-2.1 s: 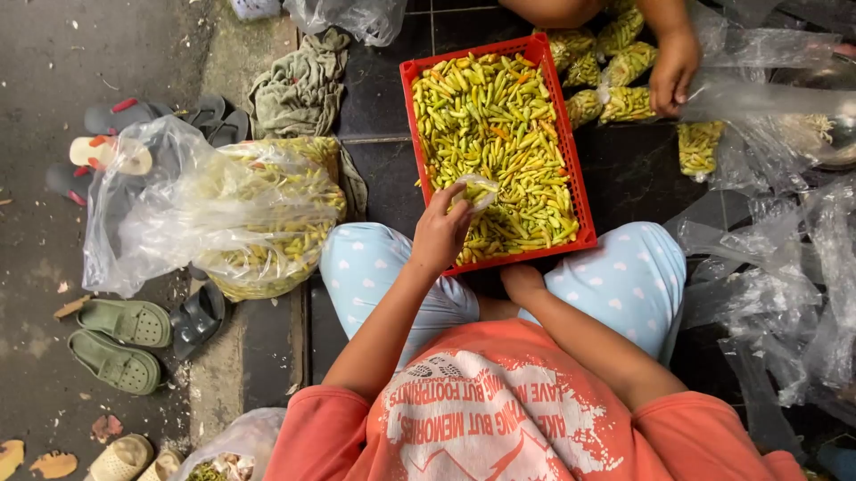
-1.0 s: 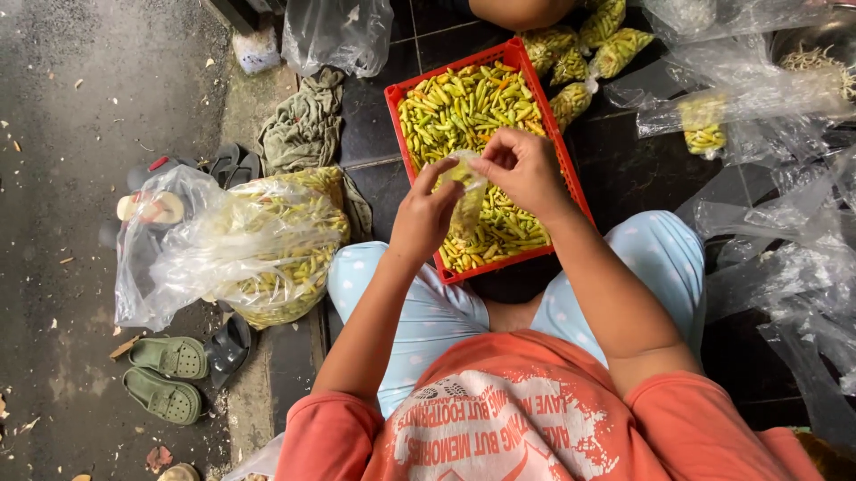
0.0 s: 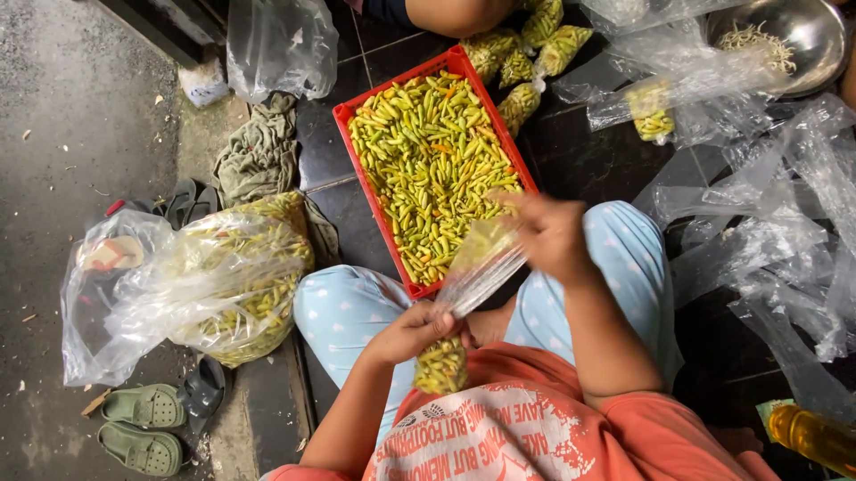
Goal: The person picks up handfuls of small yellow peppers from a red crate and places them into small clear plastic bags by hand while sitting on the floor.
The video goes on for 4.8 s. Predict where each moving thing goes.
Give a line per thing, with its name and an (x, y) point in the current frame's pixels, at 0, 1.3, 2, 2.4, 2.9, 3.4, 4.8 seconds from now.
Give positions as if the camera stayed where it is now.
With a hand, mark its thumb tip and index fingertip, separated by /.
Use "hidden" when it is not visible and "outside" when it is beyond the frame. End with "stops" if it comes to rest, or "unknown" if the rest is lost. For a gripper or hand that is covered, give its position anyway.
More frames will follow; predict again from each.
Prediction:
small clear plastic bag of peppers: (443, 358) (448, 246) (450, 264) (465, 265) (463, 265) (460, 258) (460, 265)
left hand: (463, 313)/(453, 348) (420, 249)/(427, 253) (445, 246)/(441, 248) (454, 251)/(459, 252) (453, 250)/(455, 251) (445, 250)/(452, 241) (449, 240)/(452, 242)
right hand: (492, 221)/(490, 205) (447, 277)/(450, 277) (448, 228)/(453, 229) (450, 238)/(458, 231) (446, 234)/(454, 241) (452, 248)/(443, 236) (450, 243)/(455, 238)

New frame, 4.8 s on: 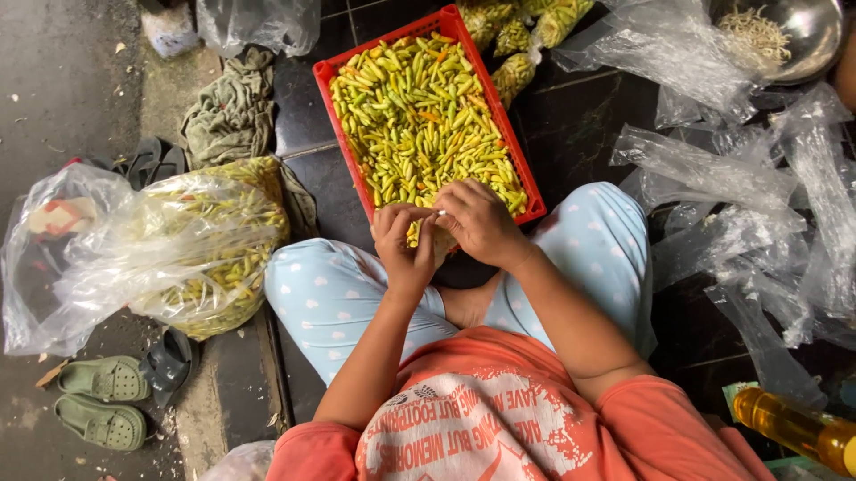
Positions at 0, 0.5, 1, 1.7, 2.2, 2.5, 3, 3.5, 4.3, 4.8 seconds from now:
small clear plastic bag of peppers: (439, 237) (557, 90) (587, 86) stops
small clear plastic bag: (695, 174) (695, 174) (689, 170) (409, 221) (395, 243) (405, 244) (444, 244) (438, 246) (351, 250) (337, 233)
left hand: (430, 213)/(433, 215) (412, 237)/(413, 232) (391, 264)/(396, 262) (453, 258)/(446, 256) (456, 269)/(452, 256) (449, 264)/(450, 268) (457, 268)/(449, 259) (439, 254)/(434, 244) (371, 269)/(368, 273) (372, 251)/(371, 242)
right hand: (431, 217)/(437, 212) (556, 123)/(569, 89) (749, 186)/(759, 180) (437, 266)/(444, 240) (458, 232)/(457, 219) (464, 240)/(463, 232) (457, 240)/(454, 223) (454, 247)/(455, 224) (396, 147)/(393, 137) (361, 120)/(370, 99)

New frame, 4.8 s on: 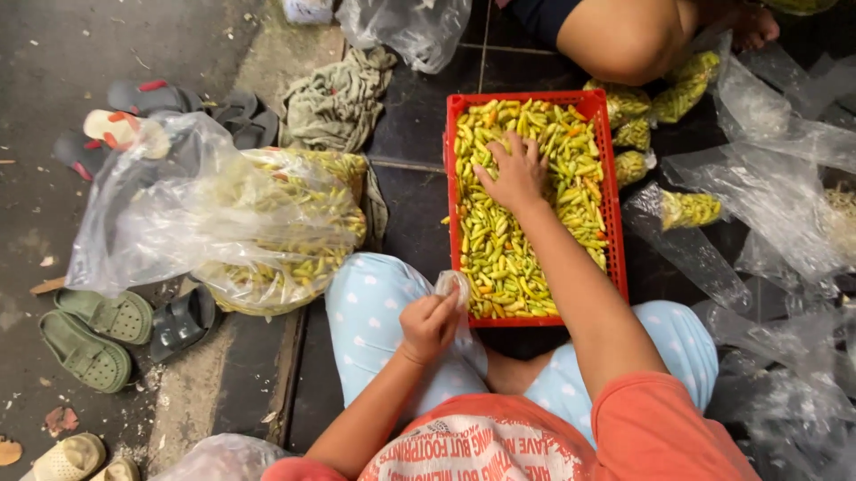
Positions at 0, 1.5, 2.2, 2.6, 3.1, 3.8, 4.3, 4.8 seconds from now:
small clear plastic bag: (452, 294) (461, 286) (439, 286) (431, 283) (431, 278) (310, 332) (328, 424) (337, 376)
left hand: (455, 308)/(456, 297) (472, 317)/(465, 300) (457, 318)/(448, 304) (451, 315)/(441, 302) (442, 306)/(444, 298) (333, 336)/(323, 320) (362, 431)/(341, 417) (349, 444)/(333, 428)
right hand: (475, 166)/(490, 149) (521, 272)/(527, 266) (610, 308)/(678, 314) (519, 390)/(563, 383) (483, 389)/(509, 361) (536, 343)/(540, 336) (483, 399)/(492, 357) (477, 419)/(478, 380)

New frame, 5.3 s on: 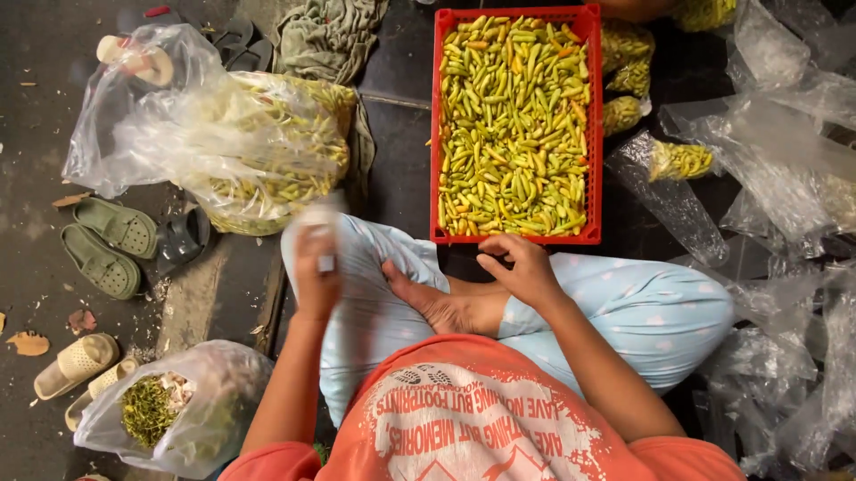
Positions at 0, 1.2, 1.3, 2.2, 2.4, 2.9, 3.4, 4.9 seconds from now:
small clear plastic bag: (318, 224) (396, 308) (314, 245) (304, 270) (281, 246) (440, 211) (492, 258) (479, 204)
red crate of yellow peppers: (516, 126) (516, 126) (510, 137) (507, 132) (511, 119) (520, 137) (509, 147) (509, 147)
left hand: (331, 251)/(334, 246) (375, 363)/(378, 364) (297, 282)/(325, 270) (298, 314)/(297, 277) (291, 282)/(295, 268) (447, 242)/(446, 241) (498, 284)/(497, 270) (471, 219)/(469, 211)
right hand: (478, 256)/(478, 243) (553, 244)/(553, 235) (530, 244)/(537, 228) (528, 236)/(555, 228) (530, 238)/(557, 230) (512, 261)/(538, 262) (501, 264)/(504, 262) (532, 173)/(514, 171)

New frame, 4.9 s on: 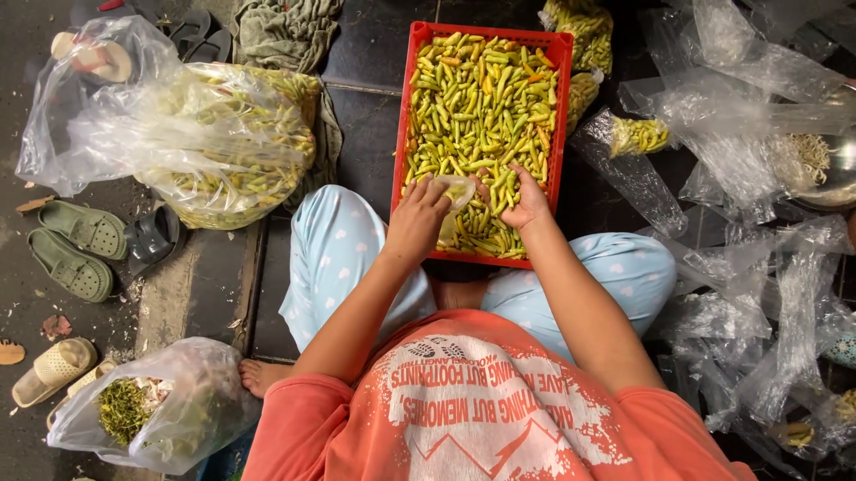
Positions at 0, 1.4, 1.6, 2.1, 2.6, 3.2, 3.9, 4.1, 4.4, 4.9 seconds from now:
small clear plastic bag: (455, 198) (464, 186) (470, 191) (471, 194) (446, 178) (449, 175) (462, 180) (463, 177) (465, 175) (479, 165)
handful of yellow peppers: (500, 188) (479, 184) hidden hidden hidden hidden hidden hidden hidden hidden
handful of yellow peppers: hidden hidden hidden hidden hidden hidden (508, 169) (508, 165) (485, 170) hidden
left hand: (448, 212)/(446, 204) (476, 210)/(482, 206) (475, 214)/(480, 205) (476, 215)/(480, 211) (453, 193)/(448, 190) (447, 198)/(446, 193) (468, 207)/(463, 190) (467, 200)/(463, 192) (464, 201)/(468, 188) (456, 196)/(474, 180)
right hand: (506, 165)/(489, 163) (461, 187)/(463, 168) (476, 196)/(473, 171) (486, 177)/(484, 164) (478, 160)/(488, 144) (464, 199)/(463, 175) (519, 142)/(503, 143) (518, 135)/(508, 141) (466, 165)/(478, 152) (494, 146)/(499, 141)

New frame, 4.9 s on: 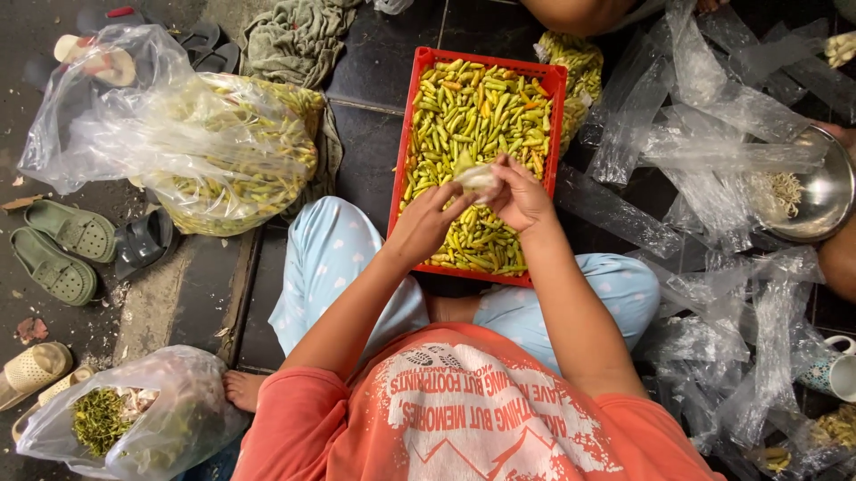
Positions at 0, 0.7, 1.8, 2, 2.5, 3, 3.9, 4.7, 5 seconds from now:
small clear plastic bag: (476, 182) (468, 194) (452, 189) (453, 184) (460, 183) (468, 175) (451, 180) (444, 179) (452, 181)
handful of yellow peppers: hidden hidden (498, 198) (492, 202) (507, 187) (475, 167) hidden hidden hidden
left hand: (454, 210)/(472, 196) (449, 214)/(456, 208) (444, 209)/(441, 211) (449, 203)/(447, 206) (456, 204)/(454, 205) (472, 204)/(467, 203) (451, 202)/(450, 202) (444, 197)/(440, 198) (455, 204)/(449, 202)
right hand: (491, 165)/(496, 160) (487, 196)/(470, 189) (501, 171)/(480, 169) (500, 178)/(480, 173) (519, 160)/(503, 165) (487, 137)/(478, 142) (485, 163)/(483, 156) (485, 175)/(482, 171) (503, 171)/(484, 166)

